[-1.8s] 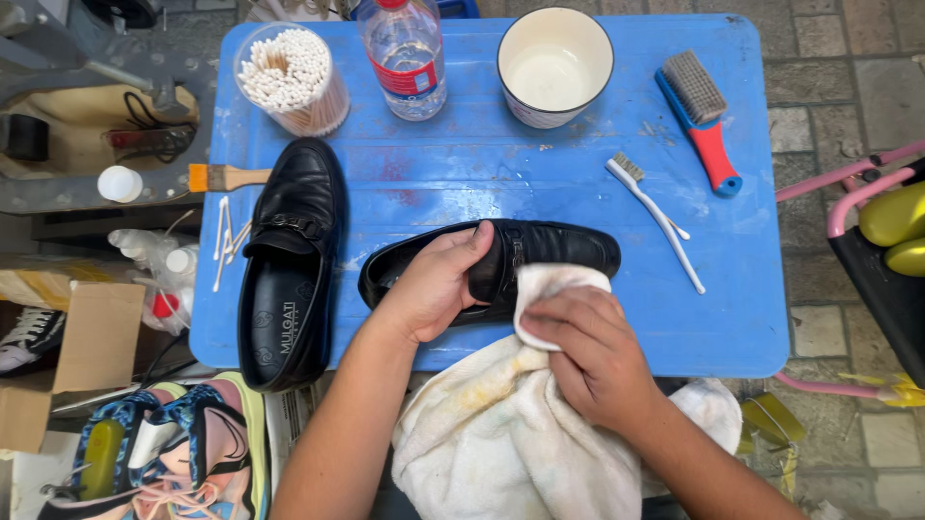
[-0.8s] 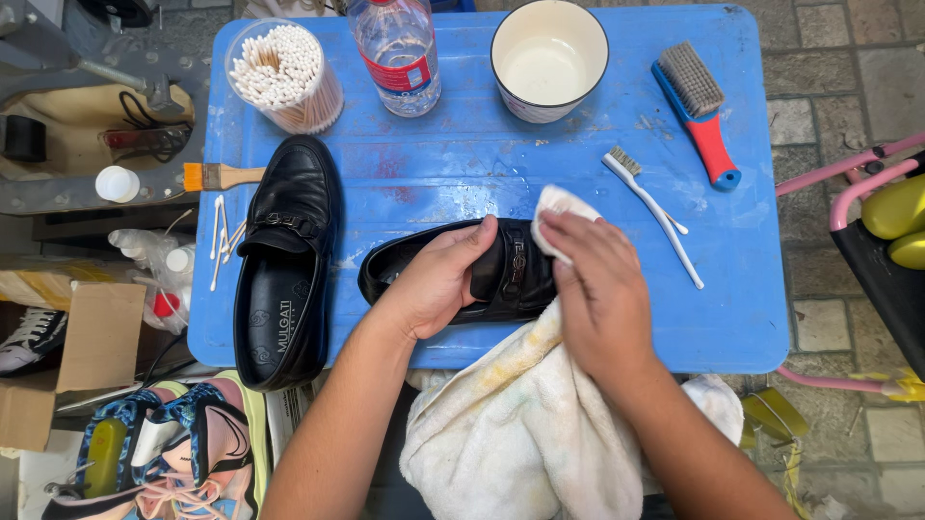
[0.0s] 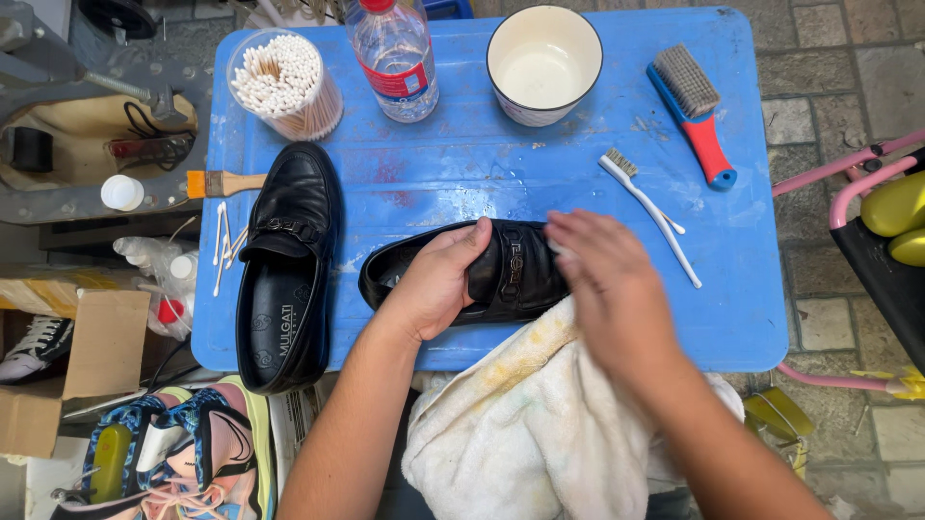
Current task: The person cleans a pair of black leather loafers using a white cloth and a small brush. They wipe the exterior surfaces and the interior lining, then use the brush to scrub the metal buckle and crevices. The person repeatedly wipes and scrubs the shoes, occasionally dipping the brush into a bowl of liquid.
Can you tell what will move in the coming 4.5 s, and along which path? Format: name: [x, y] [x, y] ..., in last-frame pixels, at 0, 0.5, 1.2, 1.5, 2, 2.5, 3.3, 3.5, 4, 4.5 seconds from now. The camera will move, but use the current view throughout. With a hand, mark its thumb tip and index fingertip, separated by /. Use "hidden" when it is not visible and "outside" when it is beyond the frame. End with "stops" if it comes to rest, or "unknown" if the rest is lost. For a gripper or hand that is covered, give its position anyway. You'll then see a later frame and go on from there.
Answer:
left hand: [482, 221]/[514, 240] [483, 218]/[509, 240] [533, 261]/[538, 249] [528, 258]/[534, 251] [524, 256]/[530, 251] [520, 252]/[528, 253] [518, 248]/[531, 251] [512, 246]/[528, 247] [496, 227]/[521, 249] [485, 228]/[508, 245]
right hand: [563, 260]/[551, 231] [640, 299]/[625, 303] [579, 279]/[580, 239] [580, 277]/[572, 243] [584, 296]/[561, 283] [557, 311]/[558, 267] [695, 258]/[675, 259] [618, 294]/[630, 261] [593, 277]/[593, 250] [546, 327]/[543, 312]

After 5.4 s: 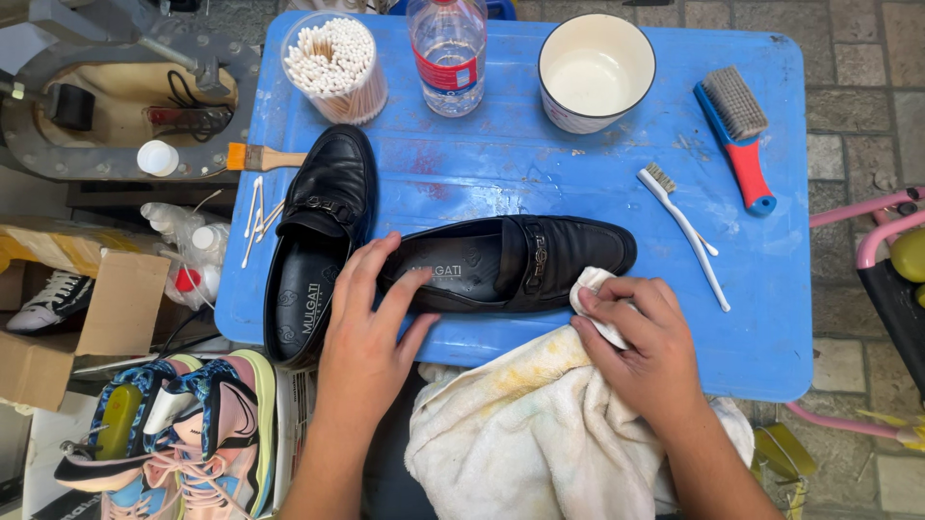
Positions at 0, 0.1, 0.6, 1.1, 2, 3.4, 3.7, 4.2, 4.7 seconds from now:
black leather loafer: [506, 264] [507, 265] [508, 252] [515, 261] [528, 254] [525, 265] [530, 276] stops
stained white cloth: [538, 425] [536, 426] [542, 420] [546, 423] [551, 421] [555, 415] [544, 410] [552, 419] [553, 416]
left hand: [433, 321]/[424, 278] [442, 320]/[423, 287] [459, 327]/[422, 321] [510, 290]/[512, 259] [556, 267]/[543, 272] [546, 277]/[514, 280] [535, 270]/[526, 288] stops
right hand: [577, 322]/[584, 301] [574, 326]/[573, 311] [631, 295]/[648, 294] [616, 307]/[636, 306] [575, 280]/[588, 256] [594, 306]/[593, 261] [587, 245]/[605, 238] [588, 310]/[561, 261] [606, 322]/[557, 295]

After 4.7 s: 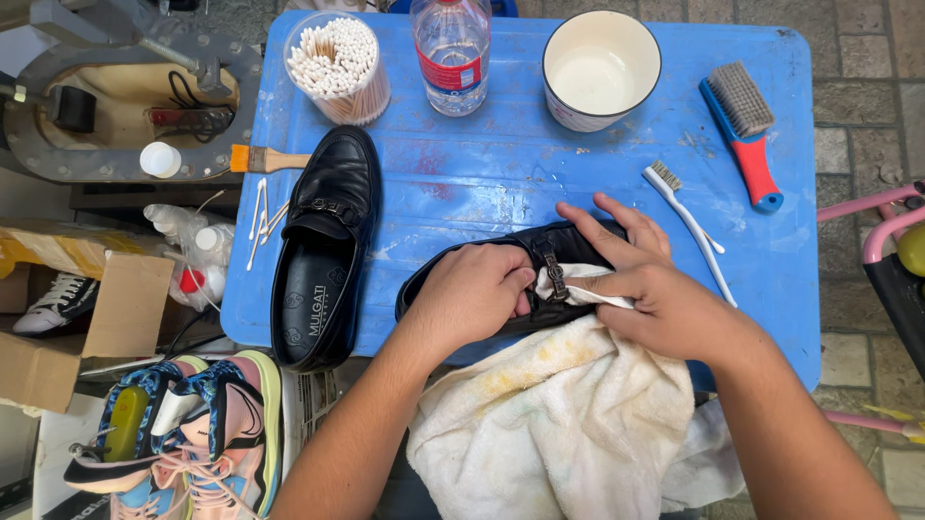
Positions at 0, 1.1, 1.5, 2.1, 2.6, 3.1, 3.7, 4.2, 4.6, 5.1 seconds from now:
black leather loafer: [523, 277] [523, 274] [519, 282] [513, 294] stops
stained white cloth: [552, 415] [559, 408] [580, 404] [591, 429] [611, 444] [610, 447] [613, 424] [652, 390] [640, 336] [641, 328]
left hand: [529, 275]/[524, 292] [529, 267]/[526, 288] [537, 297]/[520, 299] [632, 304]/[627, 297] [655, 342]/[663, 327] [687, 365]/[696, 319] [693, 293]/[674, 258] [679, 390]/[651, 297] [636, 400]/[606, 297] [621, 406]/[600, 323]
right hand: [605, 321]/[556, 294] [645, 272]/[631, 250] [692, 304]/[685, 284] [643, 367]/[614, 352] [705, 315]/[785, 311] [700, 326]/[674, 301] [692, 352]/[668, 327] [735, 200]/[718, 179] [619, 90]/[616, 74] [624, 117]/[625, 96]

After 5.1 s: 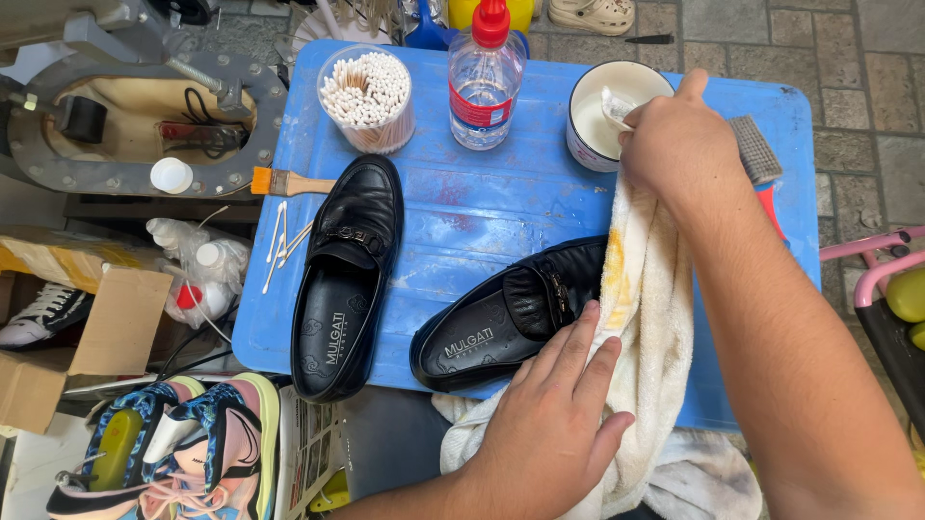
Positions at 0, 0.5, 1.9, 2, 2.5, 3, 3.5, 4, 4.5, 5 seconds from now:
stained white cloth: [640, 347] [621, 382] [573, 444] [573, 446] [570, 445] [564, 441] stops
left hand: [630, 426]/[609, 343] [543, 315]/[533, 297] [532, 340]/[523, 297] [526, 339]/[521, 300] [509, 317]/[503, 294] [500, 312]/[502, 296] [495, 306]/[499, 292] [495, 305]/[497, 291] [501, 308]/[501, 292] [506, 317]/[505, 297]
right hand: [626, 143]/[626, 123] [702, 139]/[690, 138] [575, 332]/[556, 310] [579, 339]/[561, 323] [565, 328]/[560, 304] [567, 330]/[562, 319] [578, 345]/[553, 338] [575, 327]/[560, 324] [580, 341]/[560, 337] [574, 326]/[557, 298]

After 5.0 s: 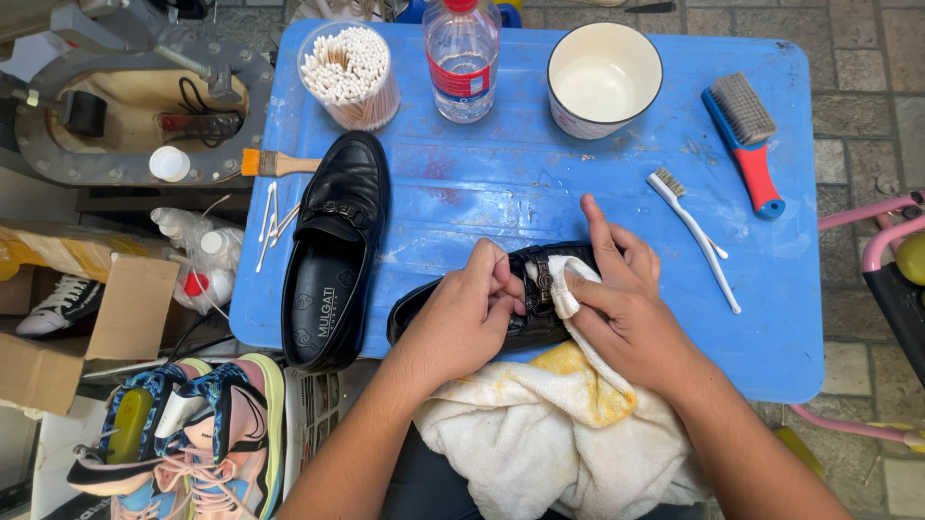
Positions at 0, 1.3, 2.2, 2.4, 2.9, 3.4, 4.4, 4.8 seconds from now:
stained white cloth: [558, 420] [554, 430] [566, 421] [565, 420] [564, 420] [565, 422] [603, 402] [578, 390]
left hand: [502, 298]/[500, 278] [514, 303]/[509, 279] [527, 289]/[498, 264] [524, 287]/[499, 263] [523, 296]/[502, 267] [522, 296]/[516, 276] [532, 291]/[510, 265] [527, 299]/[503, 277]
right hand: [571, 307]/[553, 279] [592, 350]/[582, 319] [582, 338]/[574, 310] [567, 335]/[561, 299] [556, 336]/[556, 285] [579, 343]/[561, 323] [652, 342]/[703, 249] [577, 306]/[604, 228]

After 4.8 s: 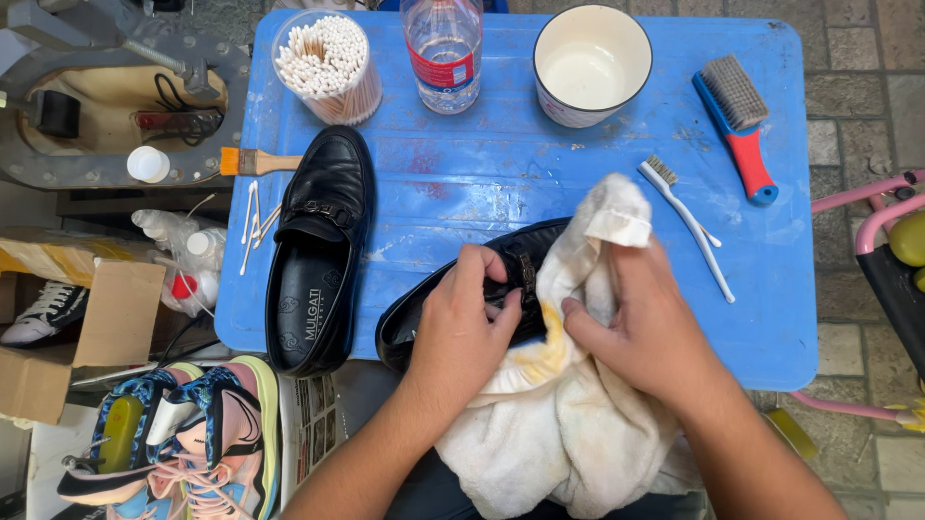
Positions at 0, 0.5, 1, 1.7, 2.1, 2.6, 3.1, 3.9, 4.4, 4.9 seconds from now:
black leather loafer: [506, 289] [504, 297] [504, 297] [505, 300] [506, 296] [510, 290] [512, 295] [508, 300] stops
stained white cloth: [571, 386] [559, 387] [554, 387] [559, 386] [566, 400] [548, 411] [570, 421] [606, 457] stops
white toothbrush: [689, 224] [689, 224] [689, 224] [689, 224] [689, 224] [689, 224] [689, 224] [692, 221] [691, 214] [701, 155]
left hand: [518, 294]/[493, 272] [522, 311]/[502, 278] [499, 303]/[494, 272] [489, 309]/[491, 274] [504, 307]/[504, 272] [501, 292]/[507, 260] [509, 309]/[503, 283] [507, 336]/[526, 296] [522, 331]/[530, 306] [528, 325]/[506, 281]
right hand: [569, 300]/[595, 220] [545, 286]/[574, 197] [542, 278]/[567, 195] [545, 289]/[577, 201] [576, 304]/[611, 230] [556, 337]/[579, 307] [601, 387]/[609, 360] [712, 258]/[724, 243] [698, 231]/[698, 215] [711, 169]/[711, 152]

